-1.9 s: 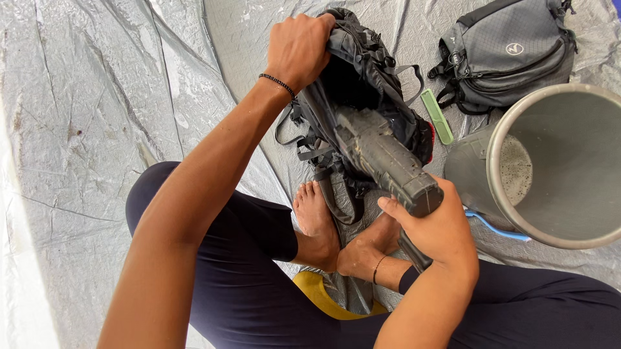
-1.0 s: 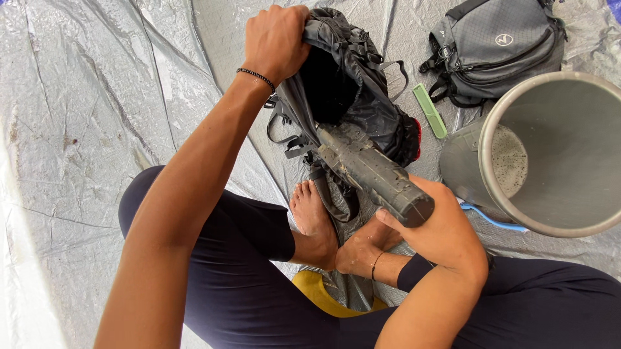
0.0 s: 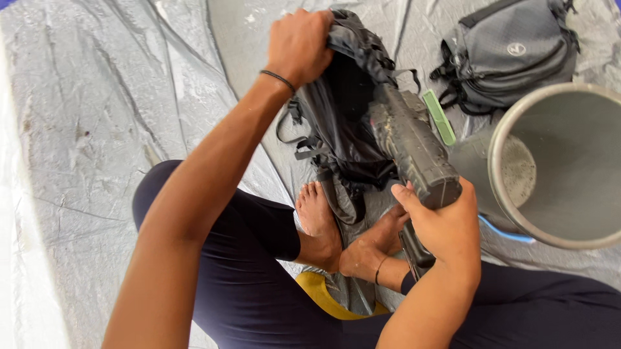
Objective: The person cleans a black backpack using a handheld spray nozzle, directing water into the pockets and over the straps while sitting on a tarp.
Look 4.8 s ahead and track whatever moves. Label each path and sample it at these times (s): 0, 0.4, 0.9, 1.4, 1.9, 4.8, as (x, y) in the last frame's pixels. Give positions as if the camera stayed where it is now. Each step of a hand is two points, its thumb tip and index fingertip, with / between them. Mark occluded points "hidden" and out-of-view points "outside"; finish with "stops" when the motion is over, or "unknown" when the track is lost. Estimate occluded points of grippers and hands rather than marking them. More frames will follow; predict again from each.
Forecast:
black backpack with grey padding: (349, 102) (348, 120) (355, 109) (361, 108) (360, 56) outside
cordless spray gun: (415, 150) (414, 161) (400, 189) (429, 196) (395, 126) (403, 154)
left hand: (318, 49)/(319, 35) (355, 83)/(347, 81) (313, 59)/(303, 73) (320, 70)/(308, 80) outside outside
right hand: (397, 187)/(406, 193) (405, 196)/(417, 200) (401, 226)/(408, 227) (426, 232)/(452, 208) (373, 158)/(390, 158) (376, 187)/(396, 177)

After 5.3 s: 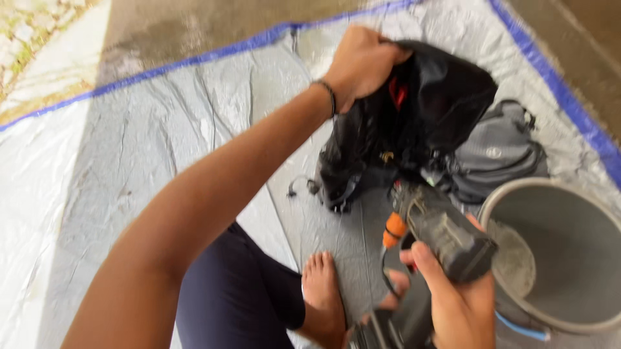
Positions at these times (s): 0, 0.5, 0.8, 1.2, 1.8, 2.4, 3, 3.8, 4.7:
black backpack with grey padding: (403, 121) (372, 133) (384, 157) (416, 169) (353, 173) stops
cordless spray gun: (441, 235) (501, 261) (456, 262) (507, 266) (445, 241) (421, 234) (418, 232) (442, 224) (400, 218)
left hand: (409, 52)/(378, 59) (370, 54)/(367, 71) (363, 110)/(358, 99) (416, 116)/(437, 104) (356, 197)/(350, 199) (318, 210)/(302, 219) (350, 163)/(335, 152) (353, 210)/(343, 208) (351, 204)/(340, 205)
right hand: (415, 247)/(459, 213) (460, 303)/(529, 254) (423, 305)/(485, 243) (471, 293)/(531, 239) (432, 256)/(454, 221) (409, 244)/(427, 215) (406, 248)/(430, 213) (427, 241)/(460, 208) (382, 252)/(415, 205)

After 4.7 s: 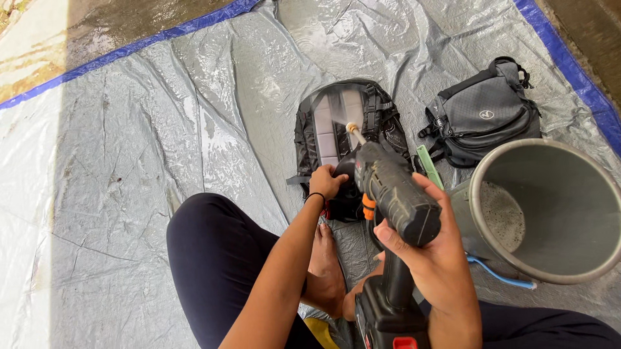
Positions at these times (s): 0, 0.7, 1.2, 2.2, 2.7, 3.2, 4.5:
cordless spray gun: (396, 194) (385, 248) (387, 256) (381, 269) (375, 265) (376, 223) (386, 169)
left hand: (346, 176)/(335, 178) (326, 161)/(324, 162) (330, 163)/(334, 161) (337, 153)/(339, 142) (340, 151)/(344, 142) (340, 150)/(333, 170) (349, 168)/(348, 170)
right hand: (380, 229)/(411, 179) (373, 284)/(397, 234) (373, 301)/(404, 242) (363, 314)/(394, 257) (356, 308)/(389, 252) (361, 247)/(388, 211) (400, 190)/(383, 147)

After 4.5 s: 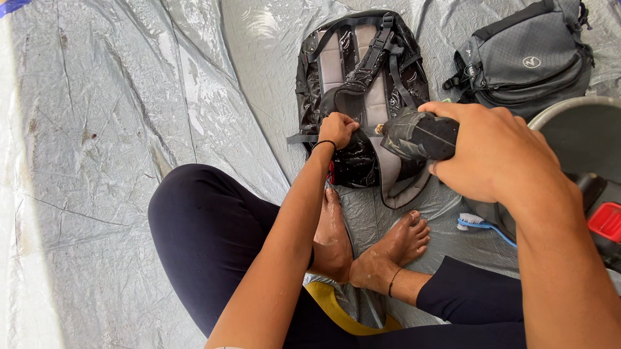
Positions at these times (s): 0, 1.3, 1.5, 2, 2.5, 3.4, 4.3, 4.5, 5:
cordless spray gun: (422, 138) (425, 150) (426, 155) (445, 168) (457, 166) (468, 169) (453, 148) (453, 148) (436, 132)
left hand: (357, 125)/(355, 127) (356, 125)/(358, 132) (356, 127)/(355, 134) (355, 124)/(357, 139) (367, 162)/(387, 127) (371, 160)/(371, 135) (334, 115)/(333, 97) (319, 130)/(288, 122) (347, 131)/(314, 115)
right hand: (441, 167)/(419, 107) (440, 186)/(422, 118) (440, 192)/(422, 123) (459, 204)/(444, 140) (471, 202)/(460, 136) (482, 206)/(470, 141) (452, 181)/(459, 127) (451, 184)/(462, 128) (430, 164)/(449, 118)

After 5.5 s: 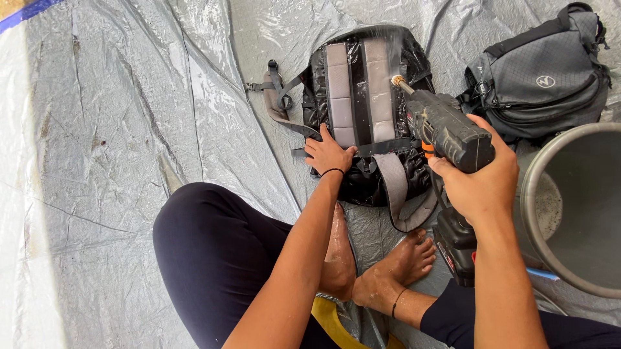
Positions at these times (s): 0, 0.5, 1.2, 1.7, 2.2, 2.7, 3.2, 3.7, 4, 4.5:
black backpack with grey padding: (367, 114) (367, 114) (368, 131) (370, 133) (370, 132) (363, 132) (362, 132) (371, 132) stops
cordless spray gun: (448, 133) (434, 117) (438, 116) (434, 119) (411, 177) (396, 135) (400, 124) (444, 134) (448, 159) (435, 159)
left hand: (357, 150)/(323, 127) (358, 151)/(325, 122) (352, 177)/(331, 140) (339, 155)/(332, 137) (343, 147)/(346, 124) (342, 148)/(345, 124) (341, 148)/(345, 123) (350, 161)/(345, 123) (351, 168)/(345, 124) (353, 174)/(345, 124)
right hand: (433, 162)/(461, 122) (419, 147)/(449, 105) (419, 141)/(457, 105) (418, 137)/(447, 115) (402, 201)/(433, 161) (389, 164)/(411, 121) (394, 153)/(412, 112) (435, 168)/(455, 121) (442, 193)/(464, 148) (429, 191)/(453, 146)

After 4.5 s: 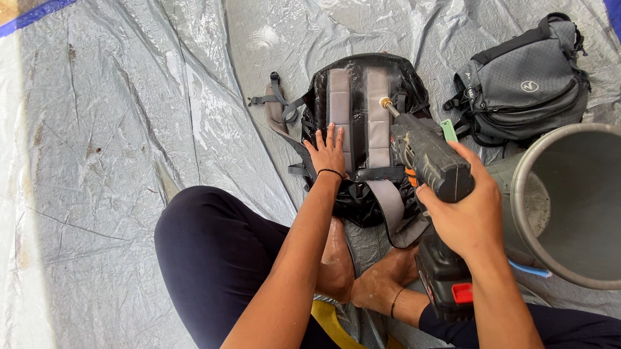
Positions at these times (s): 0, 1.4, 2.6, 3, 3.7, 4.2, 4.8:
black backpack with grey padding: (365, 138) (366, 137) (363, 135) (365, 137) (365, 136) (363, 140) (392, 84)
cordless spray gun: (430, 158) (444, 198) (412, 149) (451, 143) (457, 153) (480, 157) (529, 179)
left hand: (349, 177)/(341, 128) (350, 175)/(341, 128) (338, 152)/(343, 127) (350, 177)/(341, 128) (392, 160)/(367, 152) (379, 156)/(363, 156) (359, 90)/(346, 88)
right hand: (426, 188)/(447, 146) (463, 233)/(447, 172) (418, 184)/(425, 131) (449, 177)/(468, 128) (452, 183)/(473, 137) (471, 189)/(494, 144) (507, 217)/(550, 161)

